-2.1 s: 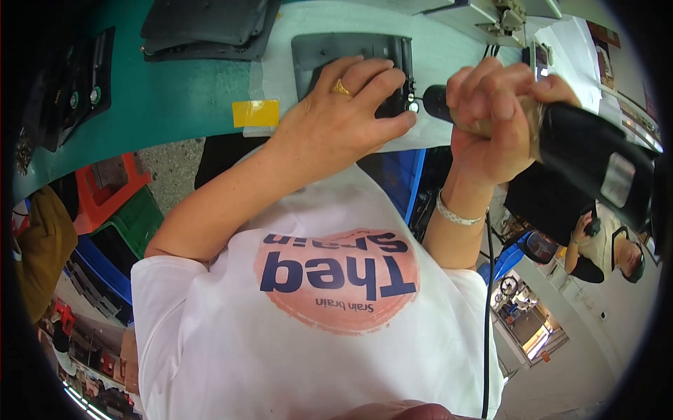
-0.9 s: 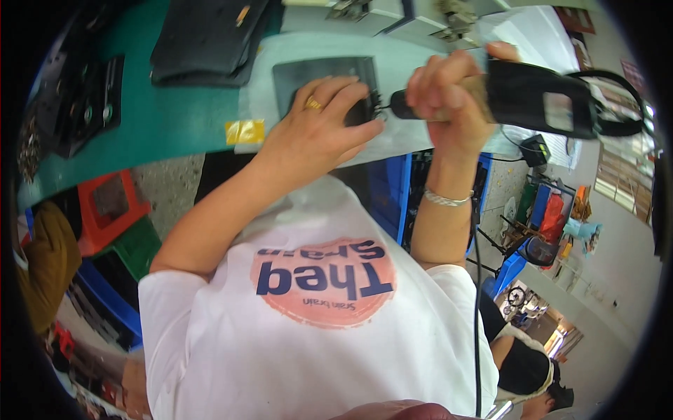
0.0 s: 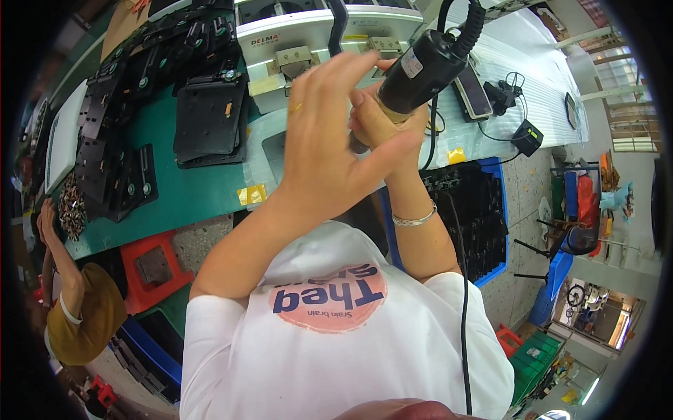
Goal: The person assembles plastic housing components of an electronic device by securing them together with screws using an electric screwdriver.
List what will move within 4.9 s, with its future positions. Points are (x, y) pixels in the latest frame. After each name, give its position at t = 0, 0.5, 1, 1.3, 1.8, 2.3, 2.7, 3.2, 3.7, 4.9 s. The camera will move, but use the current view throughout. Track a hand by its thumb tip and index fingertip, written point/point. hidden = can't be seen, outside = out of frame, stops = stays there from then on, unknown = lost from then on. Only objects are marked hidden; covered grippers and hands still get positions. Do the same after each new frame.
black electric screwdriver with taped grip: (405, 89) (412, 80) (408, 88) (412, 111) (425, 105) (412, 107) (418, 96) (414, 105) (413, 105) (412, 95)
left hand: (406, 135)/(378, 73) (441, 108)/(410, 39) (414, 99)/(370, 50) (346, 180)/(330, 141) (357, 177)/(342, 144) (357, 170)/(346, 146) (357, 171)/(346, 147) (358, 175)/(338, 145) (357, 178)/(343, 162) (355, 182)/(356, 170)
right hand: (349, 92)/(376, 66) (357, 89)/(380, 74) (363, 99)/(381, 81) (373, 105)/(391, 83) (387, 103)/(405, 60) (496, 156)/(389, 50) (487, 100)/(385, 44) (403, 102)/(386, 89) (476, 133)/(387, 76) (491, 94)/(380, 48)

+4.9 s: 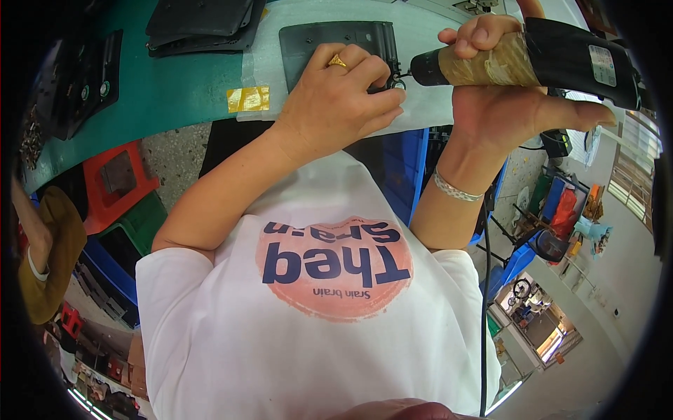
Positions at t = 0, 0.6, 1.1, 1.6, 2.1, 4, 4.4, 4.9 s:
black electric screwdriver with taped grip: (529, 58) (534, 67) (526, 65) (527, 76) (540, 93) (538, 83) (533, 82) (528, 116)
right hand: (607, 123)/outside (538, 61)/(518, 13) (485, 40)/(507, 21) (489, 50)/(515, 25) (542, 72)/(550, 45) (595, 176)/(546, 22) (592, 192)/(532, 26) (535, 167)/(533, 100)

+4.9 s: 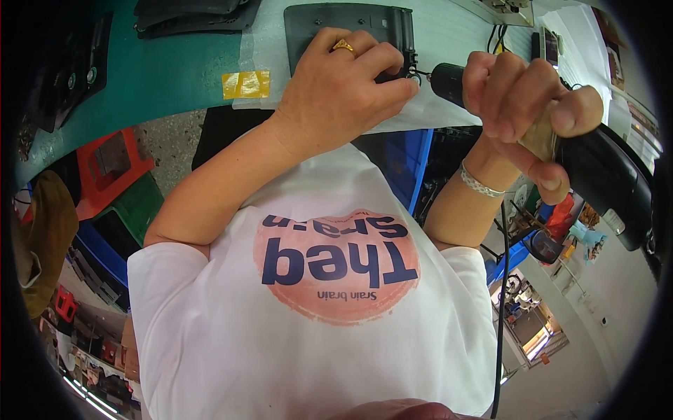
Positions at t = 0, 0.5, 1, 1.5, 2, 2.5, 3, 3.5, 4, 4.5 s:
black electric screwdriver with taped grip: (557, 136) (557, 95) (558, 86) (559, 96) (562, 133) (558, 113) (561, 97) (576, 115) (559, 105) (561, 94)
left hand: (394, 96)/(405, 89) (394, 96)/(404, 89) (394, 94)/(401, 87) (403, 64)/(411, 53) (382, 66)/(388, 57) (367, 65)/(386, 60) (484, 109)/(549, 57) (489, 109)/(560, 62) (378, 82)/(406, 56) (384, 73)/(404, 57)
right hand: (554, 189)/(568, 123) (576, 115)/(565, 53) (584, 112)/(573, 38) (581, 116)/(580, 56) (581, 147)/(587, 105) (563, 114)/(554, 60) (596, 135)/(560, 45) (624, 143)/(605, 83) (551, 90)/(559, 52) (551, 59)/(552, 40)

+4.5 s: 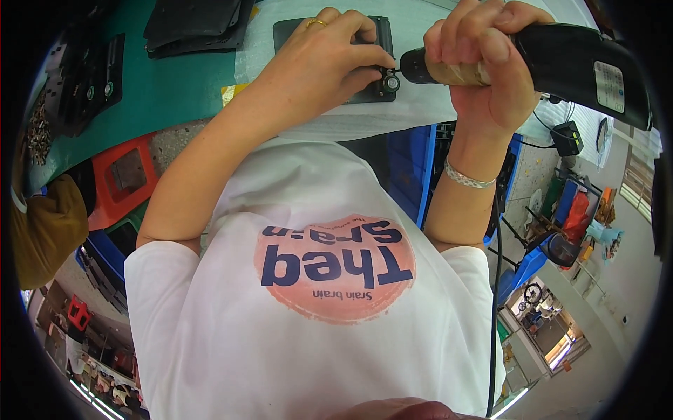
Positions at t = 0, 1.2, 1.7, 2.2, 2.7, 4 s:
black electric screwdriver with taped grip: (524, 58) (537, 80) (548, 110) (545, 110) (540, 102) (540, 102)
left hand: (370, 78)/(387, 61) (385, 72)/(389, 63) (370, 70)/(386, 63) (368, 73)/(391, 66) (374, 71)/(387, 63) (377, 78)/(393, 72)
right hand: (496, 21)/(508, 10) (534, 92)/(539, 22) (552, 111)/(568, 65) (555, 107)/(568, 72) (552, 98)/(561, 61) (535, 101)/(547, 60)

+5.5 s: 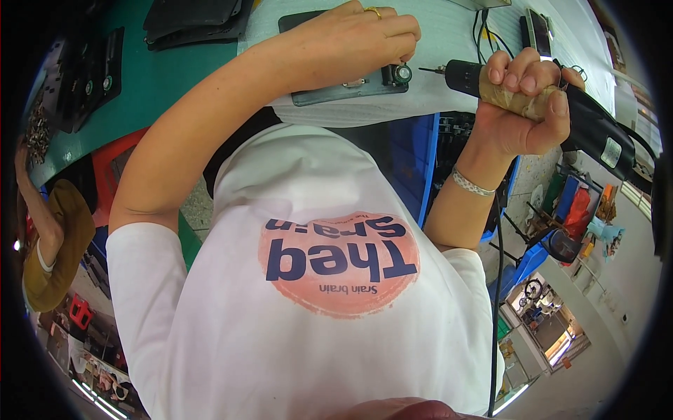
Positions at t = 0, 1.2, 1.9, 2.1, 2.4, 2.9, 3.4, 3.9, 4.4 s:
black electric screwdriver with taped grip: (552, 107) outside hidden hidden outside hidden hidden hidden hidden

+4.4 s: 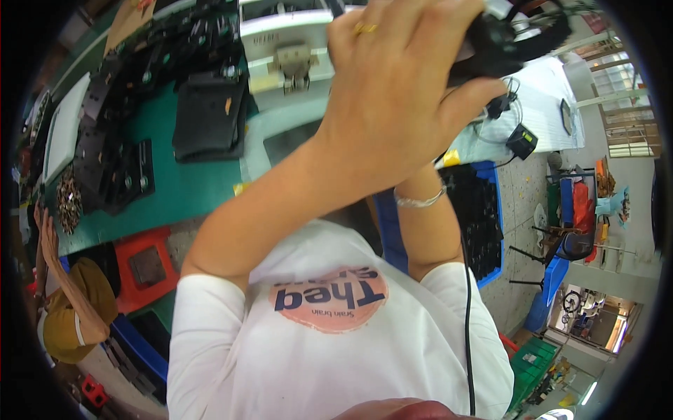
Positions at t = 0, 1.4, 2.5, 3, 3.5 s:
black electric screwdriver with taped grip: (468, 52) (448, 137) (429, 150) (429, 141) (446, 122)
left hand: (469, 103)/(460, 27) (342, 185)/(351, 164) (346, 180)/(352, 165) (344, 185)/(354, 166) (343, 186)/(354, 167)
right hand: (397, 55)/(415, 26) (443, 123)/(439, 86) (397, 142)/(430, 91) (401, 128)/(425, 94) (444, 104)/(442, 67)

